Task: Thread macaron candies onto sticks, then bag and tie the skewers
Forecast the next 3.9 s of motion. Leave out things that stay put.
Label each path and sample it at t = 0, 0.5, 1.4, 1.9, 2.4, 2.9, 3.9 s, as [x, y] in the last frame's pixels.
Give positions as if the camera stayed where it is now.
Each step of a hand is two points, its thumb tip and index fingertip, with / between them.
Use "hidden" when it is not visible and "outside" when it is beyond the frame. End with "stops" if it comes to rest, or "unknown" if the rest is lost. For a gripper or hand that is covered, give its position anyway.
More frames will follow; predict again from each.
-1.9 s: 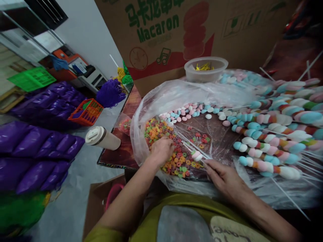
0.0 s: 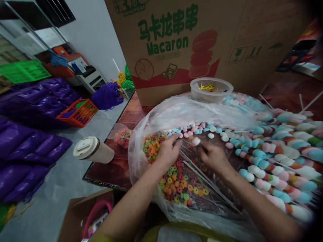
white stick candy skewer: [195, 141] [199, 138] [210, 160] [208, 180] [206, 177] [201, 173] [217, 166]
pair of pink macaron candies: hidden hidden [201, 166] [186, 160] [192, 163] [194, 164] [212, 160]
left hand: [183, 143]/[186, 139] [187, 140]/[187, 137] [208, 173]/[206, 161] [190, 162]/[186, 156] [193, 166]/[194, 159] [194, 170]/[196, 162] [184, 152]/[180, 146]
right hand: [197, 147]/[193, 147] [197, 143]/[194, 143] [206, 172]/[199, 164] [218, 194]/[213, 195] [220, 197]/[212, 193] [211, 189]/[204, 185] [220, 184]/[215, 187]

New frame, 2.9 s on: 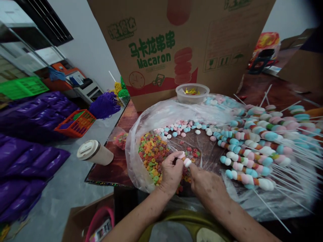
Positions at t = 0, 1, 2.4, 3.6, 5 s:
white stick candy skewer: [187, 162] [200, 155] [188, 173] [187, 167] [184, 129]
pair of pink macaron candies: [181, 155] [196, 151] [183, 169] [183, 162] hidden
left hand: [181, 160]/[183, 153] [172, 146]/[169, 142] [176, 168]/[179, 164] [174, 157]/[173, 154] [179, 133]/[177, 132]
right hand: [196, 174]/[191, 172] [202, 169]/[200, 173] [200, 186]/[196, 189] [198, 179]/[194, 182] [185, 136]/[184, 138]

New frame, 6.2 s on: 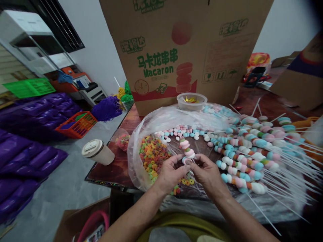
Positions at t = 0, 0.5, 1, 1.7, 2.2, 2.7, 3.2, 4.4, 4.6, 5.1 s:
white stick candy skewer: [188, 151] [193, 169] [189, 167] [185, 165] [185, 167] hidden hidden hidden hidden hidden
white stick candy skewer: hidden hidden hidden hidden hidden hidden [189, 168] [198, 161] [185, 142] [173, 164]
pair of pink macaron candies: [185, 145] [189, 166] [185, 164] [182, 162] hidden hidden hidden hidden hidden hidden
pair of blue and pink macaron candies: [186, 161] [174, 153] [176, 156] [178, 154] hidden hidden hidden hidden hidden hidden
pair of white and pink macaron candies: hidden hidden hidden hidden hidden hidden [176, 141] [168, 158] [167, 158] [172, 157]
left hand: [191, 164]/[190, 155] [178, 155]/[176, 151] [177, 160]/[179, 155] [175, 147]/[178, 150] [181, 146]/[182, 155] [175, 149]/[176, 150] [179, 143]/[179, 142] [171, 158]/[169, 156] [169, 157]/[167, 155] [174, 157]/[175, 156]
right hand: [186, 161]/[189, 162] [203, 181]/[203, 187] [202, 181]/[199, 184] [192, 178]/[189, 184] [195, 180]/[189, 179] unknown

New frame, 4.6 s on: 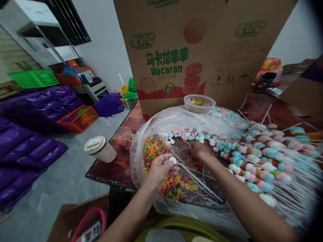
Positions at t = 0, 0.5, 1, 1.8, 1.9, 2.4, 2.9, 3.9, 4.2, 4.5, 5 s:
white stick candy skewer: [191, 145] [179, 168] [192, 163] [186, 169] [185, 168] [185, 170] [190, 173] [193, 177] [194, 163] [191, 170] [195, 175]
pair of white and pink macaron candies: [173, 161] [178, 160] [182, 165] [179, 164] [177, 163] [179, 166] [181, 167] hidden hidden hidden hidden
left hand: [175, 160]/[172, 157] [181, 161]/[181, 160] [185, 166]/[186, 164] [182, 168]/[180, 162] [182, 169]/[180, 162] [181, 171]/[182, 164] [183, 175]/[186, 171] [174, 161]/[175, 161] [169, 163]/[170, 165] [169, 160]/[168, 159] [179, 165]/[178, 166]
right hand: [187, 145]/[188, 145] [185, 169]/[176, 162] [184, 165]/[182, 165] [198, 184]/[187, 172] [198, 185]/[187, 172] [197, 183]/[188, 174] [202, 186]/[196, 186] [198, 182]/[197, 187] [197, 166]/[197, 174] [197, 177]/[197, 183] [200, 180]/[201, 186]

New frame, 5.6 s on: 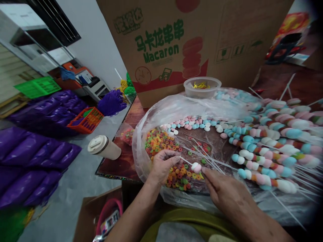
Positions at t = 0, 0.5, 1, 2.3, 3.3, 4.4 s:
white stick candy skewer: [196, 167] [197, 169] [197, 166] [203, 141] [202, 148] [200, 165]
pair of white and pink macaron candies: hidden hidden hidden [185, 149] [191, 153] [185, 152]
left hand: [180, 158]/[176, 156] [177, 161]/[175, 157] [177, 151]/[178, 154] [189, 152]/[187, 146] [195, 158]/[191, 149] [187, 156]/[187, 150]
right hand: [209, 178]/[201, 174] [213, 181]/[200, 170] [211, 180]/[201, 172] [198, 149]/[196, 143] [195, 154]/[193, 151] [210, 179]/[206, 177]

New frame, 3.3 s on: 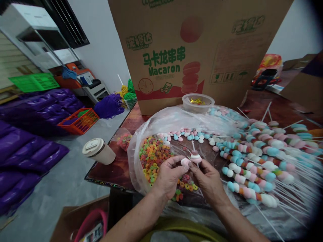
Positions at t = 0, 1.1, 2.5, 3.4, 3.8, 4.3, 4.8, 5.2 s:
white stick candy skewer: [196, 158] [193, 175] [182, 171] [200, 173] [205, 175] [200, 179] [193, 179] [191, 181]
pair of white and pink macaron candies: [185, 162] [180, 161] [179, 164] [196, 167] [200, 169] [195, 174] [188, 174] [186, 176]
left hand: [189, 167]/[185, 159] [181, 165]/[181, 159] [179, 154]/[181, 162] [175, 151]/[177, 151] [176, 161]/[179, 161] [184, 162]/[185, 162] [183, 168]/[179, 168] [184, 174]/[184, 174]
right hand: [189, 163]/[187, 161] [202, 189]/[198, 187] [185, 182]/[180, 187] [206, 185]/[207, 194] [210, 187]/[210, 194] [208, 189]/[208, 197] [203, 192]/[201, 199] [201, 193]/[198, 201]

